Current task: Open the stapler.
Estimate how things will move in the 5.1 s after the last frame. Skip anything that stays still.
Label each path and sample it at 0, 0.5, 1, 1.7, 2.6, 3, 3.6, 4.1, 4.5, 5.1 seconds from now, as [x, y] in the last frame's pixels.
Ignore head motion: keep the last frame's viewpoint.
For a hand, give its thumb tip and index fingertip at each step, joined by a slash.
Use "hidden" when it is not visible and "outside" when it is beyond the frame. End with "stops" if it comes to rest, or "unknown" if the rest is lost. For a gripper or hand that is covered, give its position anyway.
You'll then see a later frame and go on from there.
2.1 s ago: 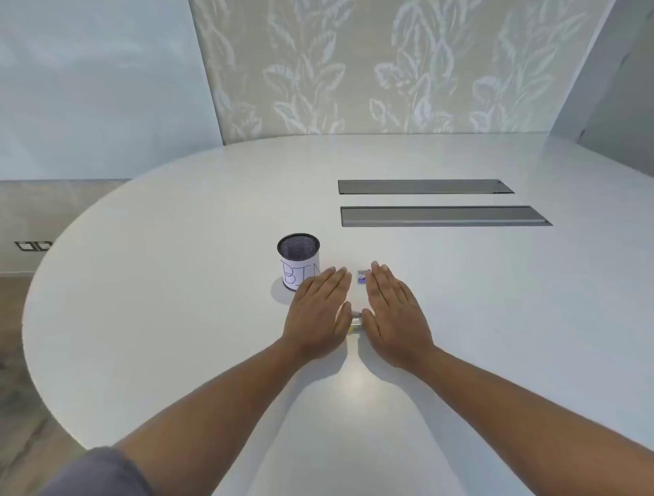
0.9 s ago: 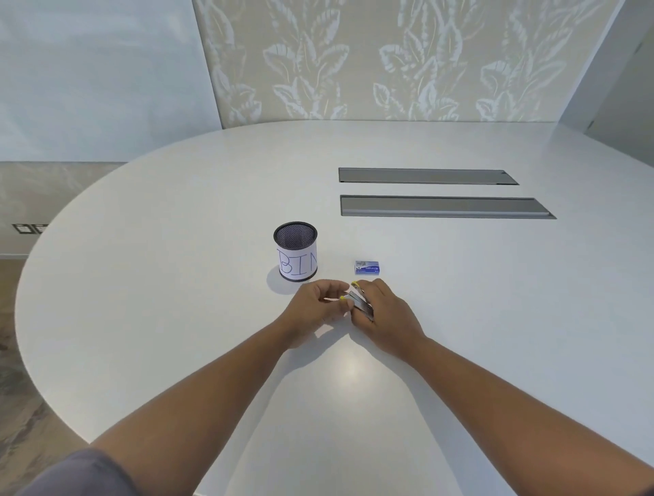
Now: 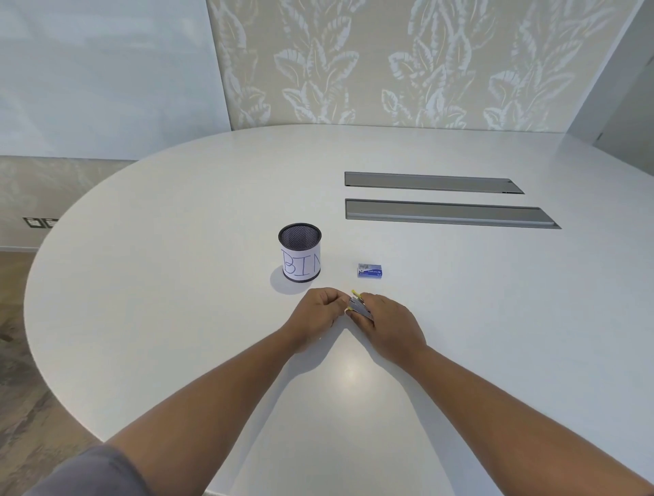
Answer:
left hand: [346, 298]/[354, 309] [349, 308]/[365, 282] [346, 305]/[349, 295] [345, 302]/[345, 306] [351, 306]/[352, 316] [350, 306]/[350, 316] [350, 307]/[350, 316] [350, 307]/[351, 317] [350, 306]/[352, 316] [360, 319]/[353, 315]
right hand: [352, 309]/[362, 310] [363, 311]/[364, 301] [357, 309]/[361, 315] [358, 304]/[367, 298] [351, 309]/[363, 300] [350, 309]/[370, 314] [351, 312]/[370, 318] [351, 312]/[371, 318] [349, 310]/[368, 314] [355, 283]/[361, 296]

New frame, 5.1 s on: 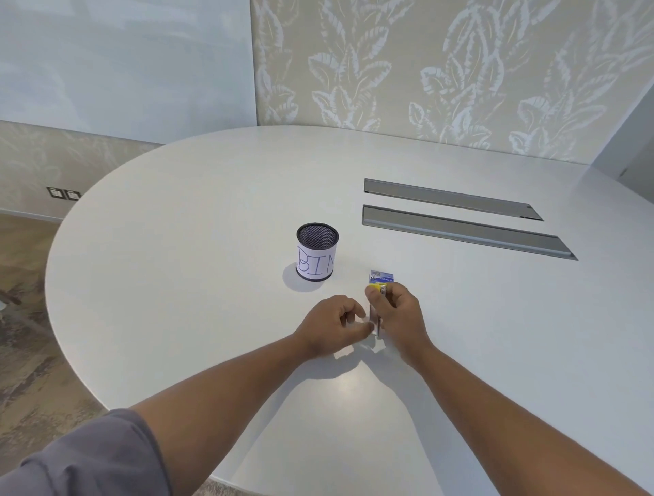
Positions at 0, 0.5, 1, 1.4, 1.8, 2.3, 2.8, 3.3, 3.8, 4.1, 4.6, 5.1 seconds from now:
left hand: [369, 324]/[362, 320] [370, 314]/[349, 326] [373, 313]/[352, 326] [372, 316]/[352, 329] [374, 312]/[352, 327] [374, 312]/[351, 327] [375, 311]/[350, 327] [375, 312]/[350, 328] [375, 313]/[352, 329] [375, 312]/[350, 327] [373, 316]/[350, 328] [359, 293]/[356, 316]
right hand: [368, 288]/[372, 301] [380, 291]/[364, 289] [385, 295]/[369, 293] [385, 296]/[369, 294] [383, 296]/[368, 293] [384, 296]/[369, 293] [384, 296]/[370, 292] [383, 296]/[369, 294] [383, 296]/[370, 295] [383, 294]/[369, 294] [385, 292]/[373, 294] [383, 294]/[373, 300]

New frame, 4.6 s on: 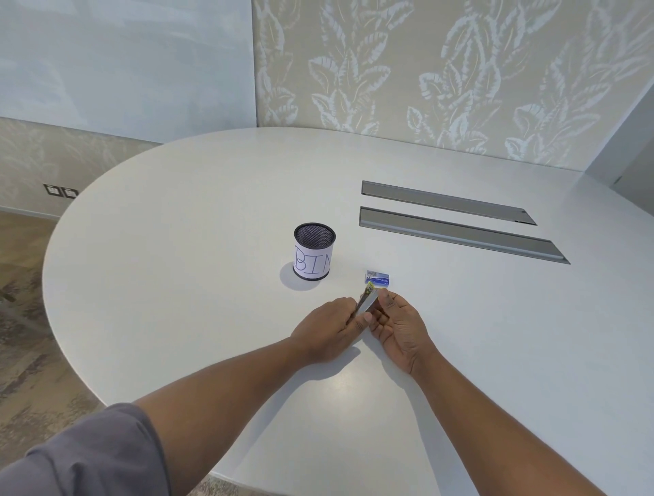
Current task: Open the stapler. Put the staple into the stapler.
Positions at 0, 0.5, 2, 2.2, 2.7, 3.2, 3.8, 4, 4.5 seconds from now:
small yellow and silver stapler: [366, 301] [373, 320] [375, 307] [375, 308] [372, 315] [372, 322] [369, 324] [369, 324] [363, 326]
left hand: [368, 314]/[345, 325] [354, 292]/[351, 314] [359, 291]/[354, 315] [360, 292]/[353, 316] [359, 289]/[352, 313] [347, 294]/[352, 305] [341, 296]/[348, 299] [348, 295]/[356, 291] [360, 295]/[359, 287]
right hand: [380, 291]/[368, 293] [378, 293]/[368, 299] [365, 305]/[373, 319] [367, 305]/[373, 318] [382, 300]/[390, 319] [383, 307]/[393, 310] [377, 339]/[381, 335] [374, 335]/[373, 324] [367, 336]/[369, 328]

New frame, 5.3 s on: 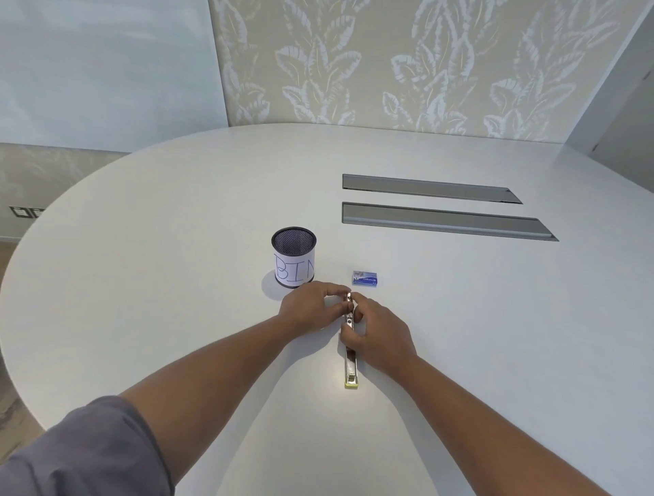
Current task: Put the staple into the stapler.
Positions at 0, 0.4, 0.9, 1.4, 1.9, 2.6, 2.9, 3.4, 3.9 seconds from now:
left hand: [352, 300]/[351, 289] [351, 302]/[348, 291] [340, 304]/[350, 292] [342, 304]/[353, 296] [344, 303]/[355, 297] [341, 297]/[345, 294] [345, 295]/[344, 299] [351, 298]/[345, 300] [347, 303]/[339, 297]
right hand: [348, 325]/[348, 310] [347, 325]/[352, 318] [340, 324]/[343, 306] [341, 326]/[350, 314] [344, 328]/[346, 312] [345, 329]/[356, 331] stops

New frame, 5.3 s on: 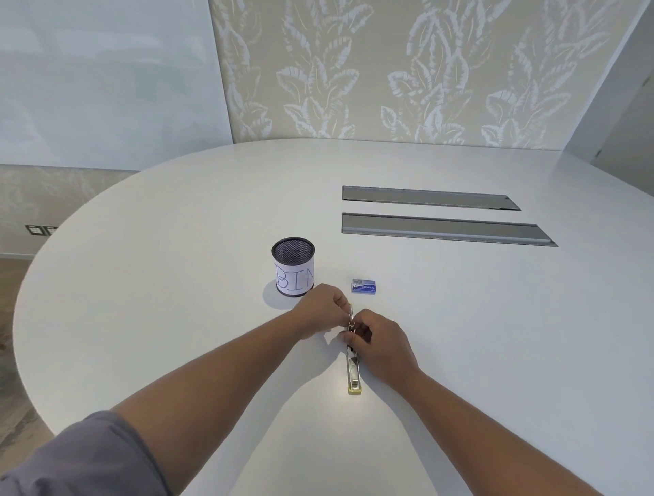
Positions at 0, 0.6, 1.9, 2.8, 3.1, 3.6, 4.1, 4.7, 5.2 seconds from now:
left hand: [347, 323]/[348, 318] [347, 320]/[350, 319] [292, 247]/[303, 249] [348, 278]/[352, 276] [354, 287]/[355, 275] [370, 291]/[364, 274] [364, 291]/[362, 281] [359, 291]/[360, 281] [358, 292]/[359, 281]
right hand: [346, 335]/[356, 333] [344, 334]/[359, 334] [344, 332]/[356, 333] [344, 332]/[358, 332] [360, 312]/[365, 318] [376, 301]/[378, 291] [372, 292]/[373, 280] [379, 288]/[376, 284] [377, 286]/[375, 285]

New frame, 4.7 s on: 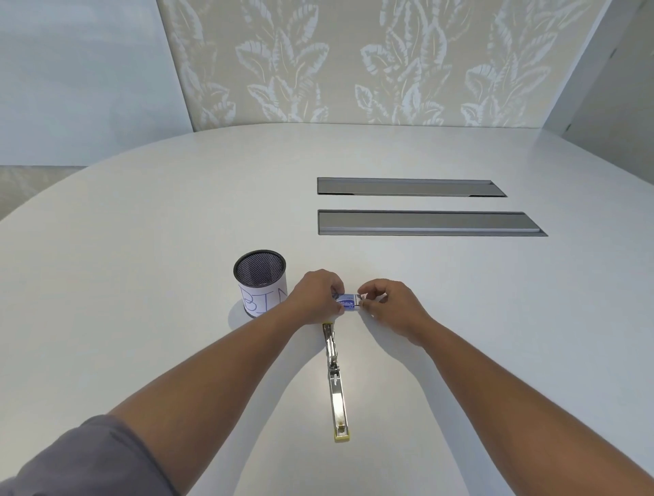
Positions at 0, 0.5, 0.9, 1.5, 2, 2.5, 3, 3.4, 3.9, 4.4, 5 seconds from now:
short strip of staples: hidden hidden hidden hidden [359, 304] [357, 328] stops
right hand: [362, 302]/[359, 298] [361, 299]/[358, 299] [361, 299]/[360, 299] [358, 299]/[360, 297] [361, 299]/[363, 298] [359, 328]/[363, 322] [366, 307]/[363, 300] [367, 306]/[357, 308] [360, 309]/[353, 303] [361, 305]/[361, 294] [364, 309]/[363, 302]

